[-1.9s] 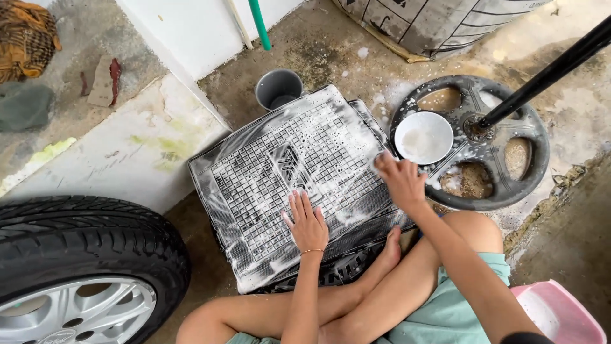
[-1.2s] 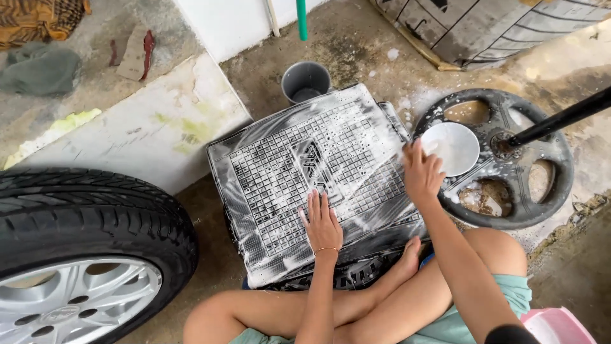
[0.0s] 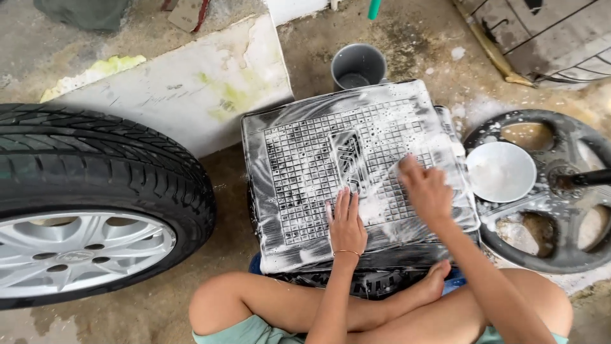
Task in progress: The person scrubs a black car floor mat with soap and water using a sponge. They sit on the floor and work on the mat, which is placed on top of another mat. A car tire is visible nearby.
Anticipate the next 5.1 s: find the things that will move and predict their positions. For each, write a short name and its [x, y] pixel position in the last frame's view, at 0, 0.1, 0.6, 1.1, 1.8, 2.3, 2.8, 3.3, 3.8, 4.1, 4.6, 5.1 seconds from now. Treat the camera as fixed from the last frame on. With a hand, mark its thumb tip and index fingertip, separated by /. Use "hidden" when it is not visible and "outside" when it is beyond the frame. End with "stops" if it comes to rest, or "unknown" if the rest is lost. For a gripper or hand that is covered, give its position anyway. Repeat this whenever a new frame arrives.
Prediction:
small orange-brown scrubbing brush: [406, 171] [437, 145] [369, 208] [448, 155] [459, 166] [395, 202] [420, 138] [410, 177] [422, 172] [402, 209] [436, 158] [451, 168]
right hand: [401, 180]/[411, 161] [431, 149]/[442, 141] [366, 217]/[369, 195] [439, 158]/[457, 143] [449, 171]/[468, 156] [386, 212]/[389, 188] [413, 141]/[427, 125] [403, 184]/[409, 160] [413, 180]/[427, 164] [394, 220]/[400, 195] [422, 158]/[445, 146] [440, 171]/[462, 160]

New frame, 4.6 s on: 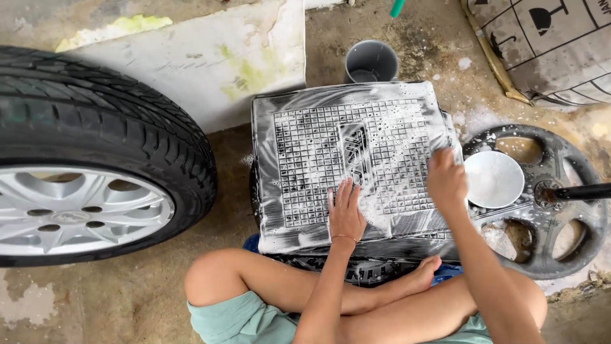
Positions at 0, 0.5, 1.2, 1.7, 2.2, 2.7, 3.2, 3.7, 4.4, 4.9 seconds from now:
small orange-brown scrubbing brush: [440, 159] [451, 171] [459, 193] [442, 208] [440, 194] [470, 178] [470, 165] [475, 167] [432, 157] [436, 162]
right hand: [427, 157]/[450, 148] [441, 172]/[462, 164] [451, 190]/[476, 181] [432, 217]/[440, 207] [425, 193]/[445, 180] [463, 174]/[479, 179] [458, 167]/[479, 163] [467, 166]/[490, 163] [425, 159]/[439, 149] [426, 167]/[442, 162]

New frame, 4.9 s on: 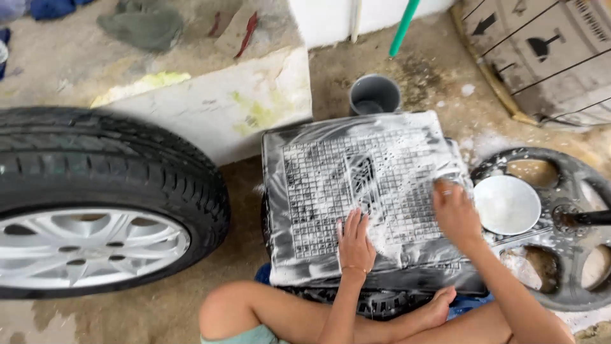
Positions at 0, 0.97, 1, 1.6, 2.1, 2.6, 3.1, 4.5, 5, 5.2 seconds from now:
small orange-brown scrubbing brush: [443, 190] [523, 229] [526, 226] [533, 224] [440, 216] [384, 232] [449, 183] [440, 155] [500, 186] [412, 204]
left hand: [364, 234]/[368, 217] [364, 236]/[368, 218] [364, 236]/[368, 218] [367, 235]/[368, 216] [366, 235]/[369, 217] [366, 234]/[369, 218] [365, 234]/[369, 217] [363, 235]/[358, 208] [365, 235]/[361, 212] [364, 235]/[363, 213]
right hand: [434, 195]/[450, 190] [509, 221]/[532, 222] [517, 223]/[544, 223] [523, 225]/[545, 222] [432, 221]/[437, 205] [387, 242]/[382, 218] [449, 199]/[442, 183] [435, 170]/[436, 163] [488, 188]/[504, 184] [412, 211]/[421, 197]

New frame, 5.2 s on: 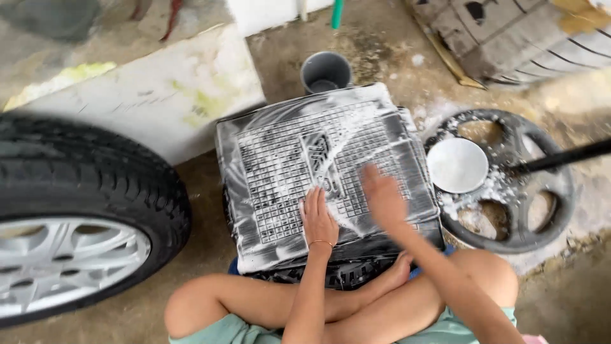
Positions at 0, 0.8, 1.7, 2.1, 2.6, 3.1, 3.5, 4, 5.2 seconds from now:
small orange-brown scrubbing brush: [368, 176] [355, 203] [451, 181] [348, 223] [405, 192] [461, 183] [381, 215] [355, 223] [402, 149]
right hand: [369, 183]/[377, 168] [354, 215]/[352, 195] [443, 184]/[457, 174] [344, 236]/[345, 215] [399, 207]/[396, 193] [447, 186]/[469, 178] [373, 220]/[376, 201] [352, 235]/[353, 213] [399, 160]/[403, 140]

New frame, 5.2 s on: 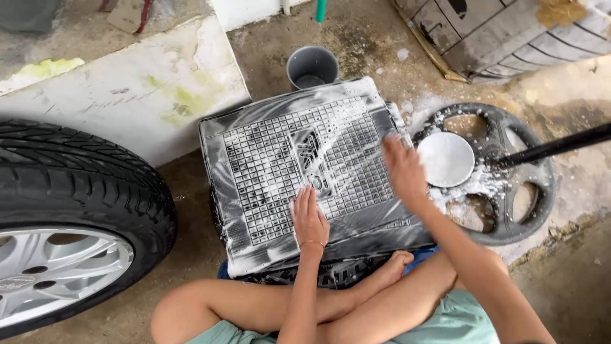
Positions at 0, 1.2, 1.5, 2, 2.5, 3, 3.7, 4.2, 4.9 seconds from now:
small orange-brown scrubbing brush: [391, 146] [372, 197] [371, 198] [337, 164] [367, 200] [361, 209] [309, 198] [340, 212] [286, 211]
left hand: [316, 209]/[314, 190] [322, 208]/[315, 193] [372, 194]/[341, 184] [337, 178]/[324, 158] [384, 207]/[373, 209] [367, 220]/[358, 199] [321, 201]/[322, 199] [355, 221]/[350, 211] [286, 214]/[286, 206]
right hand: [389, 157]/[392, 137] [364, 211]/[381, 188] [374, 209]/[377, 188] [418, 190]/[413, 177] [405, 187]/[402, 185] [394, 191]/[400, 184] [389, 196]/[395, 183] [393, 197]/[405, 179] [395, 203]/[406, 190]

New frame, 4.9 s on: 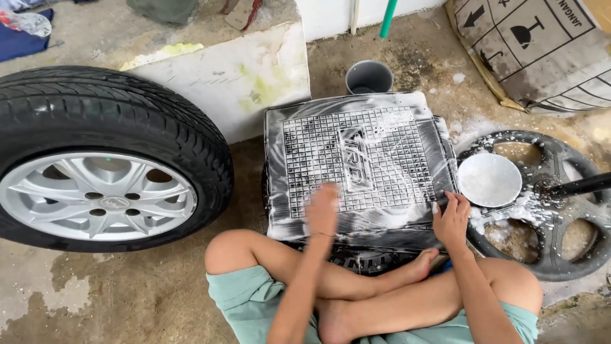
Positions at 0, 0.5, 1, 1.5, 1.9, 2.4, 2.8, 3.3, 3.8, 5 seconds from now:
small orange-brown scrubbing brush: [328, 192] [380, 205] [280, 173] [398, 199] [287, 168] [312, 169] [376, 191] [285, 170] [327, 174] [404, 200]
left hand: [328, 194]/[329, 189] [383, 212]/[376, 199] [286, 176]/[268, 168] [392, 204]/[397, 188] [295, 173]/[280, 164] [318, 176]/[307, 165] [377, 201]/[377, 195] [294, 174]/[278, 166] [330, 183]/[323, 172] [406, 209]/[404, 188]
right hand: [434, 204]/[446, 192] [405, 200]/[418, 180] [405, 201]/[417, 179] [411, 206]/[417, 179] [408, 204]/[416, 180] [408, 205]/[417, 180] [408, 203]/[417, 179] [407, 204]/[417, 180] [409, 209]/[416, 181] [410, 213]/[416, 183]

